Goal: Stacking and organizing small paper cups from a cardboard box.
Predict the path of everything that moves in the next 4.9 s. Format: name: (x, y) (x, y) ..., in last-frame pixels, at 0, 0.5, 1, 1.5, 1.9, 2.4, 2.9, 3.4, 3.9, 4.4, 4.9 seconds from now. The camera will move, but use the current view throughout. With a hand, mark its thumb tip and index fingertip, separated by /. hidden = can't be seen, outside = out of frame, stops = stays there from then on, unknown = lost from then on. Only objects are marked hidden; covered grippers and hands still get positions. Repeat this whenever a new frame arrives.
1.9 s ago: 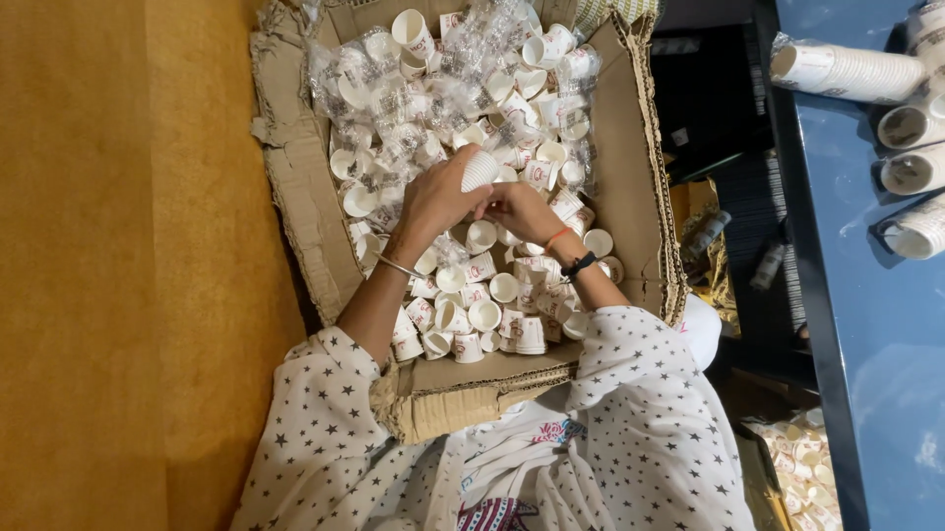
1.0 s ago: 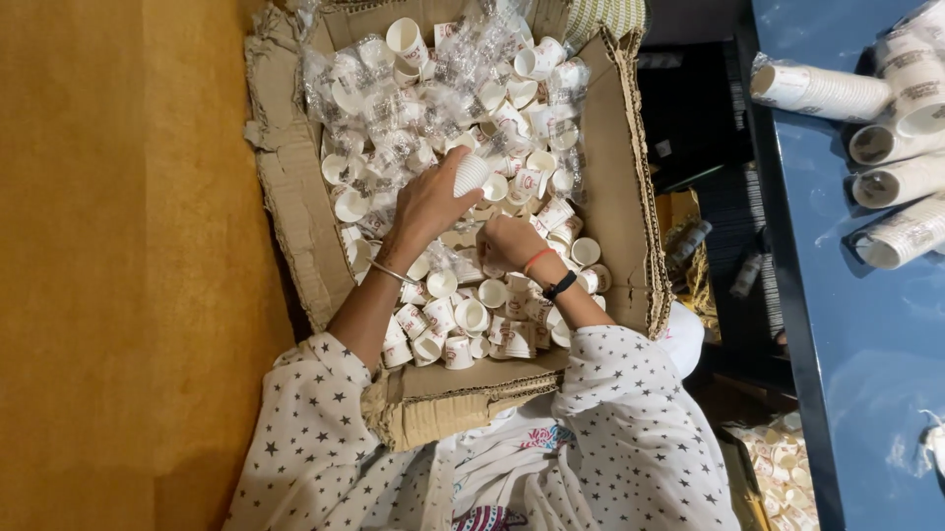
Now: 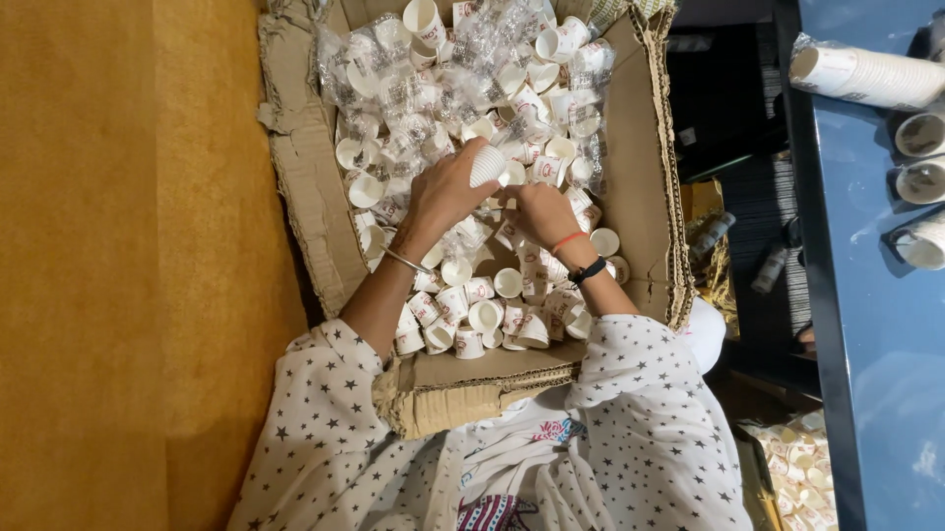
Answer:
stack of white paper cups: (486, 167) (486, 168) (483, 166) (484, 165) (506, 168) (503, 152) (579, 118) (588, 113) (594, 117) stops
clear printed plastic sleeve: hidden hidden hidden hidden hidden hidden (422, 124) (433, 169) (488, 175) (485, 172) (494, 177)
left hand: (495, 185)/(481, 140) (496, 187)/(480, 142) (494, 187)/(479, 141) (493, 188)/(477, 136) (495, 208)/(498, 147) (501, 171)/(490, 127) (457, 157)/(453, 153) (410, 194)/(409, 174) (454, 164)/(443, 160) (456, 143)/(436, 158) (479, 159)/(484, 143)
right hand: (507, 213)/(502, 201) (492, 215)/(491, 211) (487, 222)/(483, 216) (483, 223)/(474, 218) (551, 155)/(535, 156) (477, 212)/(535, 114) (534, 155)/(635, 77) (542, 146)/(649, 76) (546, 148)/(653, 80) (551, 147)/(666, 81) (548, 151)/(662, 84)

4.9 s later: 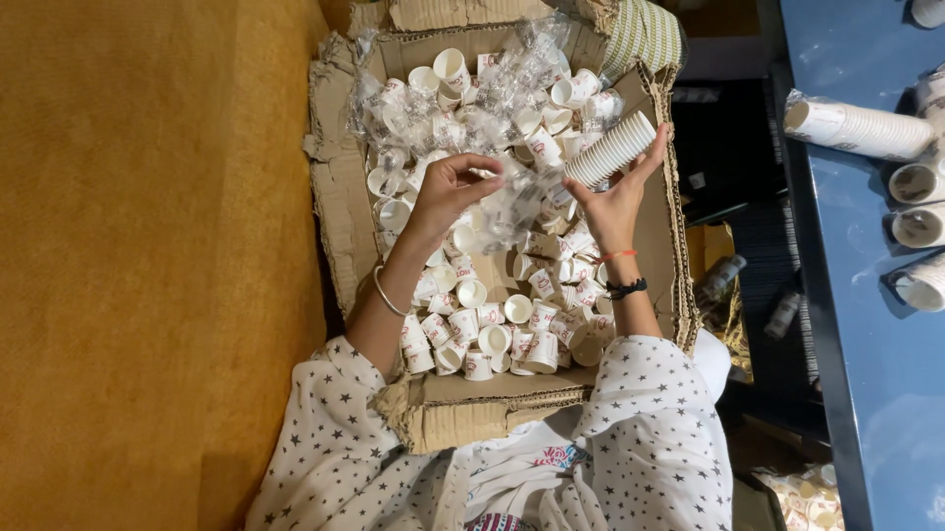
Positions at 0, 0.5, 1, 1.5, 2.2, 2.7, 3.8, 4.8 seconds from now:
stack of white paper cups: (607, 153) (582, 156) (548, 171) (618, 168) (549, 172) (471, 203) (502, 240) (501, 234)
clear printed plastic sleeve: (509, 204) (498, 200) (487, 206) (517, 191) (496, 191) (461, 203) (495, 254) (501, 242)
left hand: (496, 186)/(501, 172) (487, 173)/(491, 163) (496, 183)/(504, 174) (513, 207)/(518, 160) (509, 213)/(518, 148) (521, 240)/(553, 177) (542, 227)/(520, 160) (528, 186)/(511, 186)
right hand: (561, 181)/(668, 122) (538, 188)/(644, 132) (520, 206)/(603, 147) (563, 188)/(691, 173) (567, 191)/(585, 178) (524, 237)/(511, 221) (546, 204)/(538, 199) (556, 188)/(544, 164)

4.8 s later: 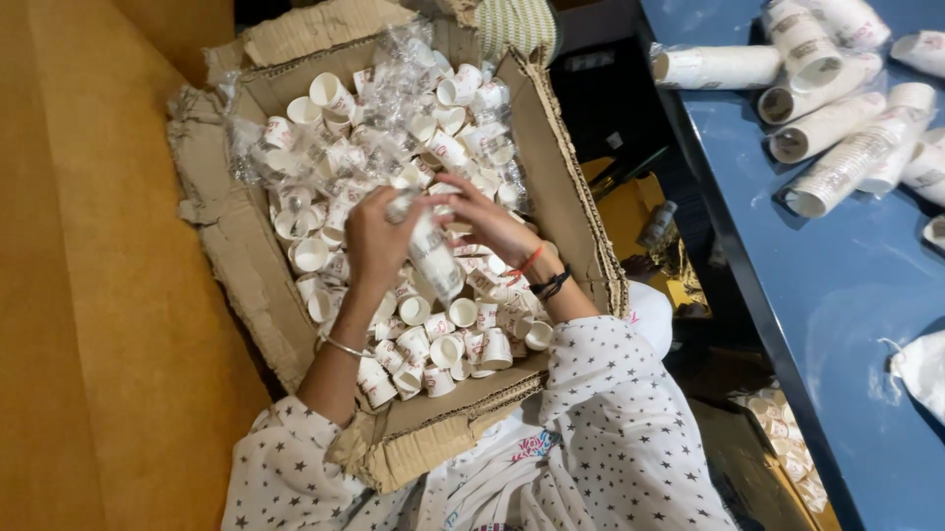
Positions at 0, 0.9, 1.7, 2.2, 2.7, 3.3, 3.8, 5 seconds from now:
stack of white paper cups: (430, 248) (924, 260) (858, 304) stops
clear printed plastic sleeve: (433, 255) (931, 263) (858, 304) stops
left hand: (426, 201)/(412, 204) (388, 191)/(382, 181) (413, 226)/(390, 198) (417, 244)/(400, 235) (403, 250)/(379, 225) (392, 226)/(374, 223) (390, 227)/(377, 226) (409, 282)/(401, 251)
right hand: (453, 197)/(440, 175) (626, 262)/(588, 146) (466, 265)/(461, 226) (464, 264)/(463, 229) (480, 275)/(501, 247) (412, 194)/(411, 194) (399, 296)/(383, 271) (451, 225)/(443, 225)

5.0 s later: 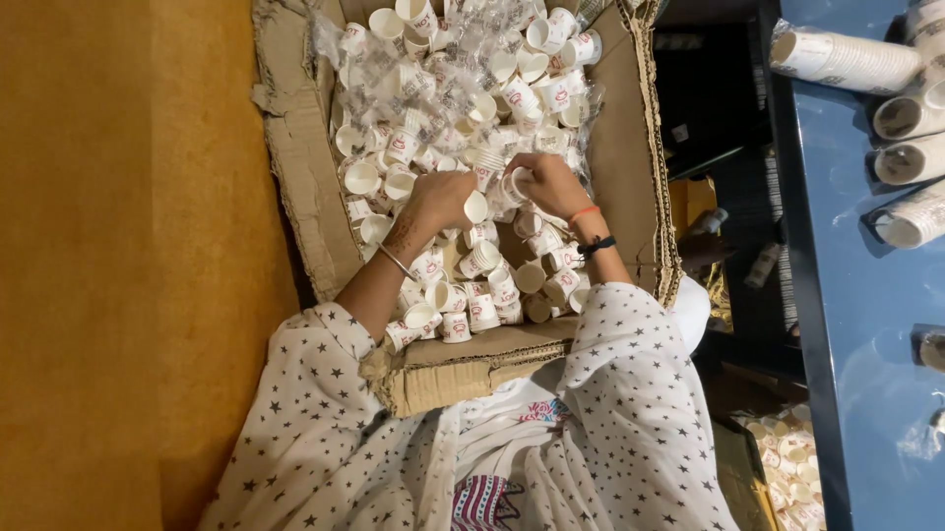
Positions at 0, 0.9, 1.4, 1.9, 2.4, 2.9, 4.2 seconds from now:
stack of white paper cups: (471, 207) (497, 190) (464, 174) (484, 170) (464, 156) stops
left hand: (463, 228)/(461, 196) (509, 214)/(515, 174) (476, 192)/(458, 161) (480, 196)/(469, 157) (480, 165)/(454, 142) (482, 168)/(461, 146) (484, 170)/(462, 139)
right hand: (519, 180)/(511, 178) (503, 186)/(512, 170) (488, 199)/(485, 171) (511, 156)/(503, 141) (489, 218)/(478, 204) (516, 231)/(514, 222) (465, 255)/(453, 257)

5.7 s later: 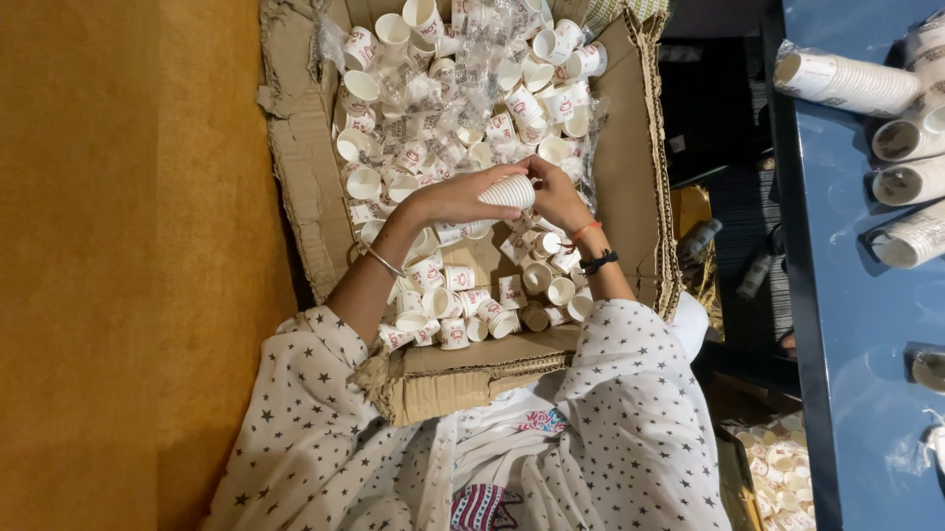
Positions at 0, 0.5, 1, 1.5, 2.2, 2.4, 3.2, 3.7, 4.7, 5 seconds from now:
stack of white paper cups: (506, 193) (490, 145) (489, 144) (489, 153) (496, 162) (507, 149) (482, 144) (487, 139) (485, 161) (512, 144)
clear printed plastic sleeve: hidden hidden hidden hidden hidden hidden (440, 96) (451, 115) (466, 157) (470, 156)
left hand: (516, 226)/(523, 173) (507, 168)/(493, 126) (504, 163)/(495, 115) (503, 173)/(487, 113) (502, 171)/(485, 121) (513, 182)/(492, 117) (438, 134)/(436, 116) (436, 111)/(426, 79) (457, 138)/(455, 135) (473, 132)/(467, 128)
right hand: (519, 194)/(513, 175) (456, 277)/(446, 278) (472, 277)/(465, 266) (561, 136)/(552, 145) (470, 224)/(533, 118) (479, 207)/(539, 114) (481, 196)/(543, 118) (490, 183)/(520, 114) (489, 199)/(499, 114) (498, 192)/(533, 101)

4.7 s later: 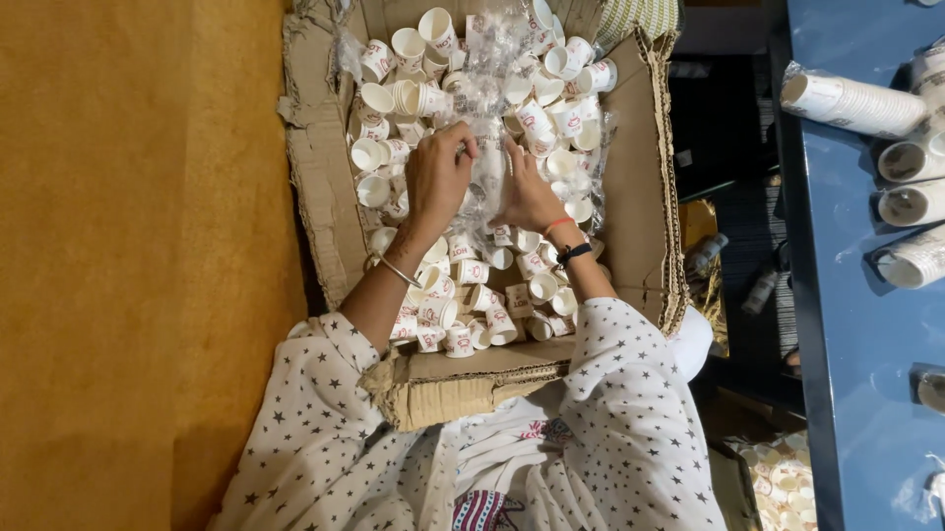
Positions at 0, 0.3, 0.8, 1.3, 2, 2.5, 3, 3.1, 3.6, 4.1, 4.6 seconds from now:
stack of white paper cups: (495, 174) (522, 159) (618, 124) (557, 148) (520, 157) (502, 159) (521, 139) (518, 138) (498, 149) (454, 112) (465, 110)
clear printed plastic sleeve: (477, 170) (480, 169) (498, 174) (484, 159) (479, 155) (482, 133) (477, 141) (474, 142) (463, 135) (441, 101) (455, 97)
left hand: (468, 152)/(467, 149) (484, 146)/(479, 142) (492, 167)/(500, 144) (494, 188)/(510, 144) (488, 186)/(511, 131) (484, 187)/(516, 126) (475, 155)/(492, 118) (482, 153)/(491, 118) (481, 141)/(480, 141) (511, 163)/(506, 161) (524, 186)/(521, 185)
right hand: (497, 211)/(509, 129) (506, 204)/(543, 117) (561, 138)/(692, 127) (513, 175)/(618, 160) (502, 176)/(547, 163) (503, 191)/(502, 160) (524, 160)/(537, 148) (522, 161)/(535, 148) (501, 172)/(503, 154) (499, 197)/(504, 183) (490, 210)/(498, 207)

